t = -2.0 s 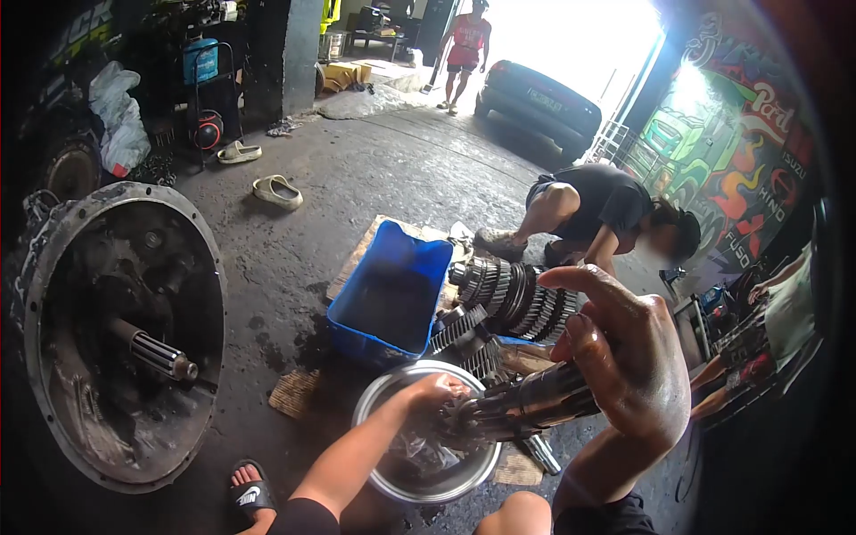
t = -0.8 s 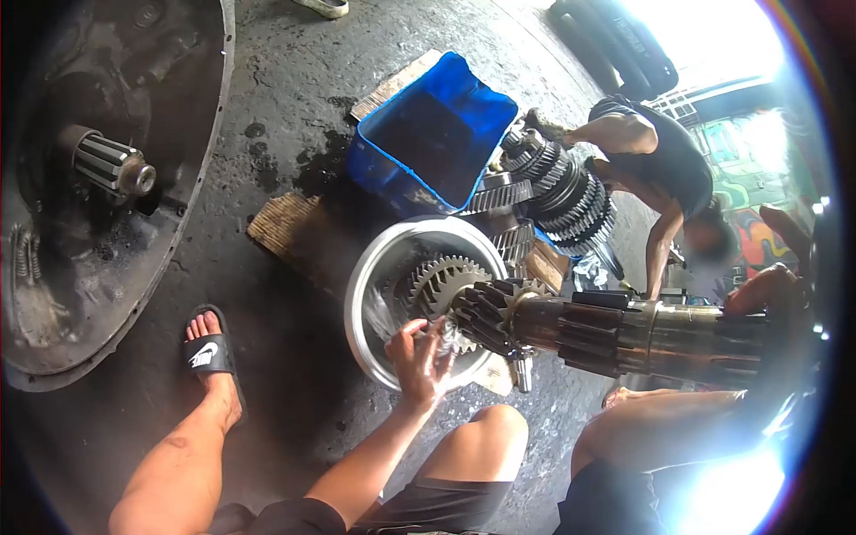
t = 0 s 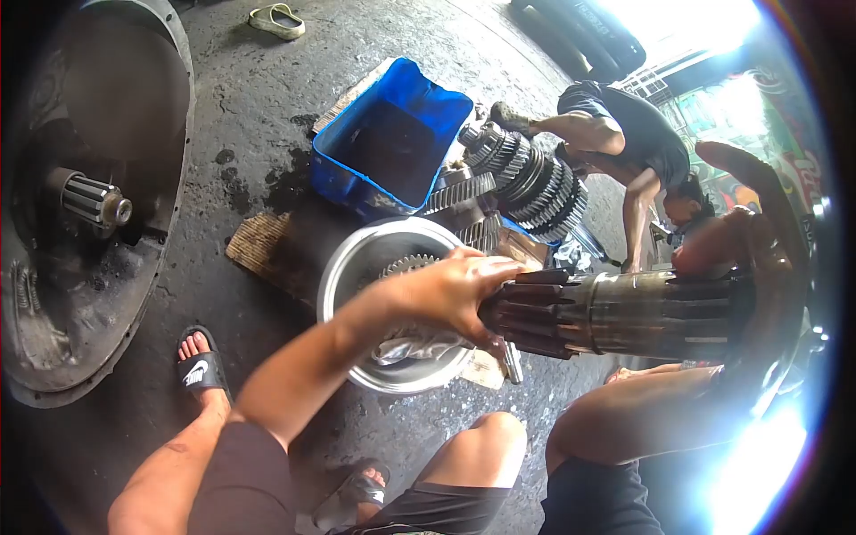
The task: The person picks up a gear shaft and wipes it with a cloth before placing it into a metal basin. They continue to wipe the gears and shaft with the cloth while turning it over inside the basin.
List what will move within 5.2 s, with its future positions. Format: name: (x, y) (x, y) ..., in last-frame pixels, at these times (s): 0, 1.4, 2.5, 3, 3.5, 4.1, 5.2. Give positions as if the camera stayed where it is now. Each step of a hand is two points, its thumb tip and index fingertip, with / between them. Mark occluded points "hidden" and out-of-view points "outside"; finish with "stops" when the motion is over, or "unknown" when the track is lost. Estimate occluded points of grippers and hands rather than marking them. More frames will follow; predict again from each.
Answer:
stained white wiping cloth: (412, 341) (434, 322) (400, 280) (408, 290) (397, 287) (392, 288) (413, 295)
left hand: (494, 345)/(534, 276) (569, 239)/(548, 297) (455, 297)/(446, 270) (472, 309)/(481, 271) (444, 287)/(459, 280) (428, 290)/(454, 281) (437, 342)/(439, 310)

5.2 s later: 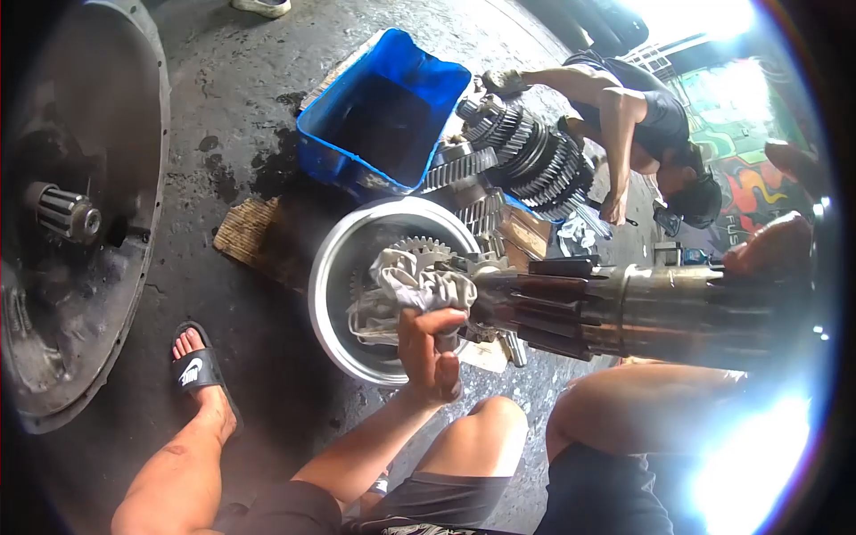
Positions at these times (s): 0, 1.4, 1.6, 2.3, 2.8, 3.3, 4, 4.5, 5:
long splined steel gear shaft: hidden (564, 311) (539, 300) (687, 402) (648, 374) (646, 360) (647, 360) (663, 370) (668, 381)
stained white wiping cloth: (408, 288) hidden (384, 344) (384, 344) (367, 338) (392, 349) (473, 297) (460, 228) (448, 240)
left hand: (435, 344)/(437, 305) (327, 336)/(324, 324) (304, 351)/(302, 340) unknown

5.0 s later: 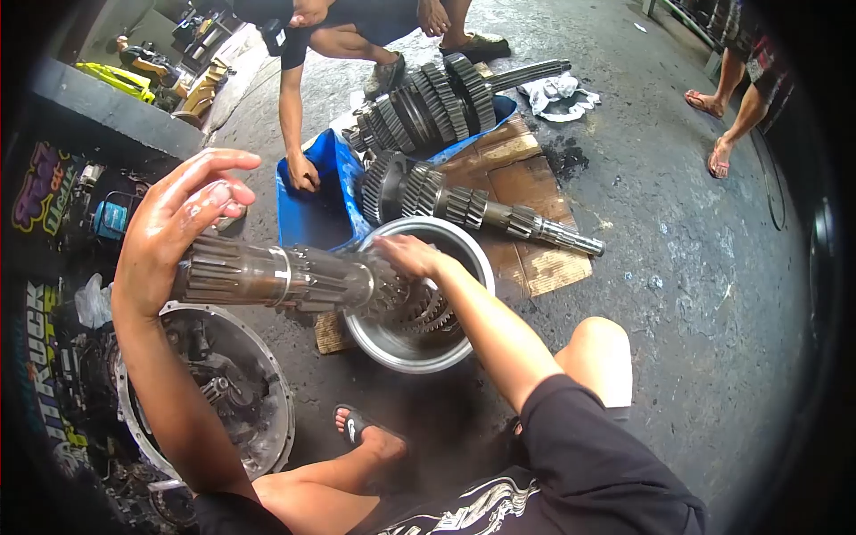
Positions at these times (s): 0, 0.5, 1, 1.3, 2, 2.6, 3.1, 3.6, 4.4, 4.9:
long splined steel gear shaft: (318, 281) (306, 285) (258, 309) (263, 312) (285, 304) (296, 289) (334, 281) (353, 282) (342, 283) (308, 312)
stained white wiping cloth: (379, 250) (414, 289) (383, 271) (399, 290) (403, 292) (439, 228) (405, 273) (405, 281) (401, 286) (409, 277)
left hand: (222, 188)/(250, 169) (207, 201)/(235, 176) (212, 220)/(226, 193) (212, 220)/(225, 195) (232, 189)/(246, 174) (237, 176)/(259, 160) (225, 173)/(251, 158) (226, 176)/(252, 165) (180, 163)/(215, 124) (150, 229)/(154, 164)
right hand: (375, 244)/(369, 246) (404, 302)/(410, 276) (378, 252)/(375, 246) (397, 306)/(402, 278) (407, 285)/(401, 260) (450, 227)/(442, 224) (406, 280)/(416, 259) (407, 295)/(411, 273) (402, 254)/(400, 250) (406, 284)/(414, 258)

